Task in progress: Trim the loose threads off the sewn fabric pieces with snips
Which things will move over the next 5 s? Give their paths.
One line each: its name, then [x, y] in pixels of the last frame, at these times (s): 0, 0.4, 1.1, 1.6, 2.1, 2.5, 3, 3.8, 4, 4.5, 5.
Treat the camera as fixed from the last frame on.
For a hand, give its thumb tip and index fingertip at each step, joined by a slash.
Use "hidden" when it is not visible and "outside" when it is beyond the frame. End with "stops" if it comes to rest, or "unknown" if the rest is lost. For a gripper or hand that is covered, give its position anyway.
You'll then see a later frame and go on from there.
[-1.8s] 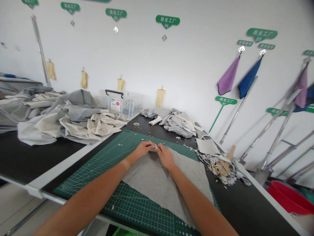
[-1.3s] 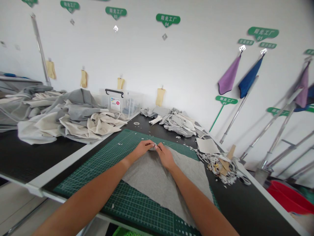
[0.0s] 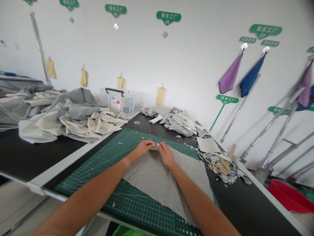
large grey fabric piece: [171, 180] [171, 179] [169, 177] [179, 166] [174, 134] [161, 161] [157, 166] [153, 173] stops
blue-handled thread snips: [160, 146] [161, 146] [168, 142] [192, 126] [243, 110] [211, 122] [185, 135] [160, 147] stops
left hand: [156, 145]/[156, 147] [156, 144]/[157, 145] [151, 148]/[150, 149] [152, 146]/[153, 146] [147, 102]/[150, 99] [148, 114]/[149, 115] [147, 135]/[146, 135] [155, 145]/[156, 146] stops
right hand: [159, 145]/[159, 149] [158, 146]/[158, 147] [164, 141]/[164, 144] [185, 125]/[187, 128] [225, 110]/[229, 114] [202, 123]/[206, 130] unknown

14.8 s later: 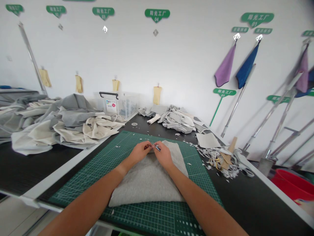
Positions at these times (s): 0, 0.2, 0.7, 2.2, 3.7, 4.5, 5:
large grey fabric piece: [151, 174] [151, 175] [151, 174] [150, 176] [173, 155] [194, 144] [183, 136]
blue-handled thread snips: [158, 148] [157, 148] [158, 148] [159, 148] [202, 119] [262, 111] [264, 110]
left hand: [152, 148]/[153, 148] [152, 148]/[153, 148] [152, 147]/[153, 148] [152, 148]/[151, 150] [152, 147]/[152, 148] [143, 124]/[143, 128] [133, 111]/[132, 113]
right hand: [154, 147]/[154, 146] [155, 147]/[154, 146] [155, 147]/[154, 146] [156, 146]/[154, 146] [197, 116]/[196, 118] [242, 111]/[247, 113] [243, 111]/[250, 114]

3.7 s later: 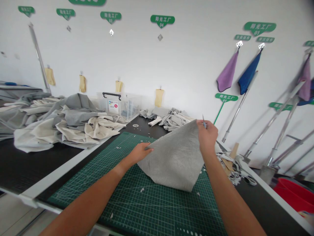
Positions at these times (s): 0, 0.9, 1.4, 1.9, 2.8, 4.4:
large grey fabric piece: [174, 159] [197, 149] [187, 140] [185, 144] [183, 171] [123, 118]
blue-handled thread snips: [205, 123] [267, 118] [269, 117] [269, 116] [191, 127] [212, 117]
left hand: [153, 150]/[153, 151] [146, 126]/[146, 130] [137, 113]/[136, 115] [134, 106]/[133, 107] [188, 141]/[187, 141] [120, 103]/[121, 100]
right hand: [200, 121]/[199, 123] [247, 118]/[251, 120] [247, 118]/[254, 121] [248, 115]/[257, 122] [182, 127]/[183, 134] [204, 119]/[200, 121]

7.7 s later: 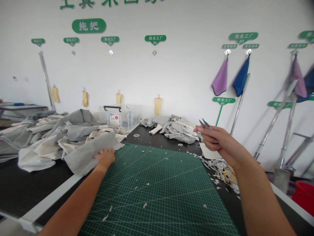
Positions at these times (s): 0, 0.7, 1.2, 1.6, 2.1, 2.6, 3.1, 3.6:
blue-handled thread snips: [207, 126] [182, 140] [174, 146] hidden hidden hidden [181, 157] [183, 168]
small folded grey fabric piece: hidden hidden [181, 134] [181, 134] [177, 134] [176, 140] [173, 153] [173, 171]
left hand: [113, 151]/[112, 150] [148, 151]/[147, 147] [164, 154]/[166, 154] [163, 155]/[164, 157] [163, 156]/[165, 158] [163, 158]/[165, 159] [168, 164]/[171, 156] [166, 173]/[168, 175]
right hand: [199, 128]/[195, 131] [179, 140]/[180, 147] [173, 148]/[173, 150] [187, 140]/[189, 139] [186, 140]/[188, 140] unknown

